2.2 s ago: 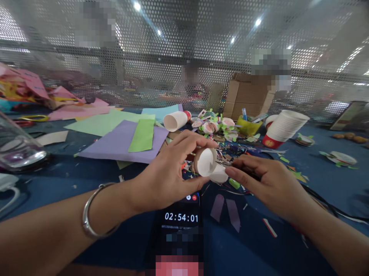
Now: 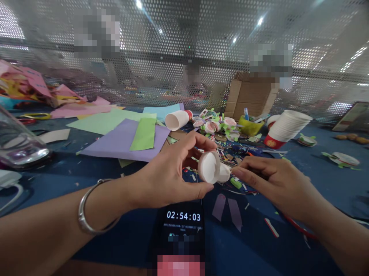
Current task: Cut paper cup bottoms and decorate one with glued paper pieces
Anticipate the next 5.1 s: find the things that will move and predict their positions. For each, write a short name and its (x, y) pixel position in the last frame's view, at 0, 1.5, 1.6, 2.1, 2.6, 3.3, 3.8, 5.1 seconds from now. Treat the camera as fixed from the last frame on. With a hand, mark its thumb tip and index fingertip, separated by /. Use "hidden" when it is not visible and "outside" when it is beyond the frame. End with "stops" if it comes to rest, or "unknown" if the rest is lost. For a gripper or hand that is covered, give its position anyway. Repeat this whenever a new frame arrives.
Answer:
white paper cup bottom: (209, 167) (210, 168) (209, 165) (207, 161) (213, 164) (213, 175) (210, 179) (207, 185)
small dark thread snips: (234, 169) (231, 172) (231, 171) (236, 168) (238, 157) (233, 167) (234, 172) (231, 174)
left hand: (215, 189)/(214, 153) (214, 186)/(221, 155) (212, 177)/(222, 152) (208, 174)/(222, 143) (214, 155)/(218, 161) (227, 165)/(218, 175) (226, 163)/(219, 183) (227, 162)/(219, 185)
right hand: (230, 169)/(243, 187) (232, 174)/(244, 193) (232, 173)/(245, 191) (235, 170)/(247, 188) (234, 165)/(239, 174) (232, 173)/(241, 187) (233, 176)/(240, 191) (229, 177)/(238, 191)

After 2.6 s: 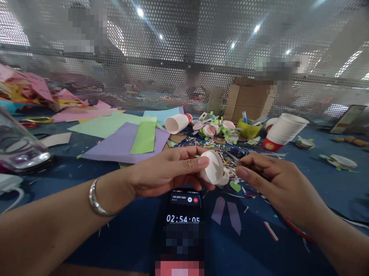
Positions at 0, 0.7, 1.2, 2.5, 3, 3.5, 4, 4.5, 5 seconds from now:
white paper cup bottom: (212, 167) (212, 178) (209, 182) (206, 188) (204, 187) (213, 176) (213, 174) (204, 173) (205, 172)
small dark thread snips: (236, 160) (232, 170) (232, 176) (230, 177) (231, 177) (231, 177) (232, 173) (233, 173) (235, 161)
left hand: (212, 159)/(216, 165) (225, 168)/(216, 178) (224, 167)/(217, 186) (225, 165)/(218, 188) (228, 168)/(213, 185) (221, 181)/(219, 186) (224, 179)/(217, 176) (223, 185)/(217, 164) (212, 153)/(213, 171)
right hand: (232, 169)/(237, 177) (230, 176)/(240, 190) (231, 179)/(238, 194) (228, 181)/(237, 194) (229, 181)/(237, 194) (230, 183)/(236, 195) (228, 180)/(235, 189) (232, 181)/(237, 187) (233, 166)/(237, 179)

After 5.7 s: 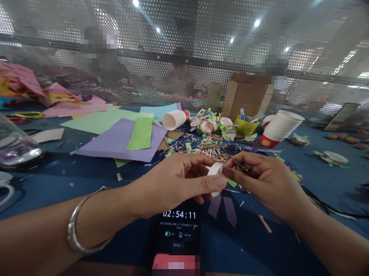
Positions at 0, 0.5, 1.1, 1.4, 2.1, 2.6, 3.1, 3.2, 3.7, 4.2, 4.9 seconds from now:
white paper cup bottom: (216, 175) (212, 178) (211, 183) (210, 186) (212, 185) (205, 172) (208, 176) (208, 176) (207, 181) (207, 183) (208, 184)
small dark thread snips: (241, 166) (236, 162) (238, 167) (235, 161) (238, 158) (226, 166) stops
left hand: (236, 182)/(230, 179) (217, 163)/(222, 182) (220, 189)/(213, 196) (221, 185)/(218, 193) (235, 184)/(223, 183) (223, 166)/(205, 164) (226, 167)/(207, 166) (228, 168)/(207, 167) (227, 169)/(208, 170) (228, 172)/(208, 173) (229, 170)/(207, 174)
right hand: (217, 173)/(226, 174) (221, 181)/(229, 179) (215, 186)/(223, 179) (220, 181)/(226, 183) (227, 172)/(229, 175) (221, 172)/(222, 178) (223, 173)/(233, 187) (224, 173)/(233, 187) (223, 173)/(235, 187) (222, 175)/(234, 191) (224, 174)/(236, 191)

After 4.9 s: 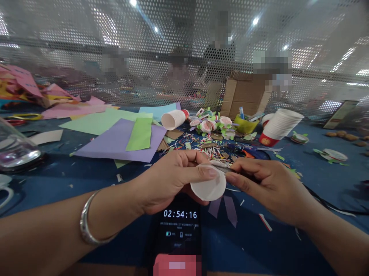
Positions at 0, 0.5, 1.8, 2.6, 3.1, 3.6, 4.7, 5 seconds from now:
white paper cup bottom: (208, 183) (203, 181) (212, 166) (207, 187) (210, 192) (211, 172) (215, 183) (212, 182)
small dark thread snips: (225, 167) (226, 171) (238, 164) (233, 168) (233, 172) (230, 166) (229, 168) (225, 168)
left hand: (229, 169)/(207, 174) (223, 176)/(216, 179) (217, 162)/(211, 158) (226, 184)/(218, 189) (228, 194)/(217, 195) (227, 168)/(210, 168) (235, 177)/(214, 178) (232, 175)/(216, 179)
right hand: (224, 174)/(237, 190) (225, 175)/(238, 193) (222, 174)/(223, 176) (218, 182)/(222, 185) (221, 186)/(228, 191) (227, 171)/(226, 181) (225, 175)/(233, 188) (225, 174)/(234, 190)

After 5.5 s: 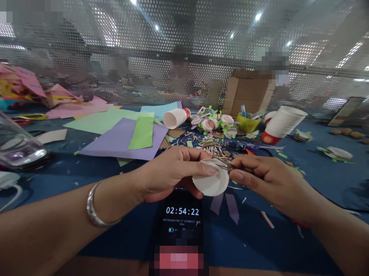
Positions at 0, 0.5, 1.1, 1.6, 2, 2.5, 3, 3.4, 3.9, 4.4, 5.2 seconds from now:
white paper cup bottom: (211, 178) (213, 181) (213, 181) (213, 186) (215, 190) (203, 167) (202, 166) (203, 169) (204, 170) (205, 167) (213, 168)
small dark thread snips: (227, 165) (228, 167) (231, 167) (230, 161) (239, 168) (254, 151) (233, 165) (227, 165) (226, 165) (228, 164) (231, 161)
left hand: (226, 170)/(215, 172) (230, 172)/(219, 179) (226, 172)/(225, 176) (225, 172)/(227, 181) (227, 174)/(227, 184) (214, 158)/(212, 163) (210, 171)/(203, 156) (210, 178)/(206, 166) (210, 178)/(205, 169) (219, 172)/(211, 164) (224, 183)/(221, 154)
right hand: (227, 172)/(231, 182) (227, 173)/(235, 186) (227, 171)/(235, 186) (227, 164)/(228, 172) (220, 177)/(228, 180) (237, 157)/(239, 164) (225, 168)/(233, 176) (223, 170)/(230, 180) (224, 172)/(231, 183) (227, 170)/(240, 184) (232, 167)/(242, 181)

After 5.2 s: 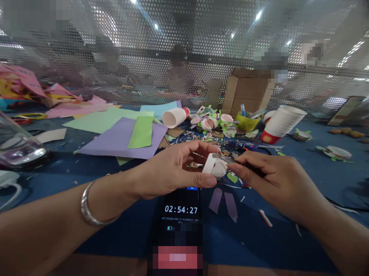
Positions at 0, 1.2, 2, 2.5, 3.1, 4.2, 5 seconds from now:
white paper cup bottom: (211, 166) (208, 161) (206, 160) (205, 159) (205, 161) (221, 185) (210, 166)
small dark thread snips: (229, 159) (227, 168) (225, 169) (225, 171) (229, 163) (244, 163) (257, 151)
left hand: (222, 181)/(219, 153) (220, 179)/(217, 152) (218, 177)/(215, 150) (208, 171)/(216, 149) (215, 177)/(209, 147) (239, 203)/(229, 188) (217, 139)/(234, 163)
right hand: (230, 166)/(241, 180) (222, 174)/(234, 188) (224, 175)/(230, 185) (223, 177)/(231, 189) (225, 170)/(239, 184) (226, 172)/(233, 185) (239, 156)/(243, 171)

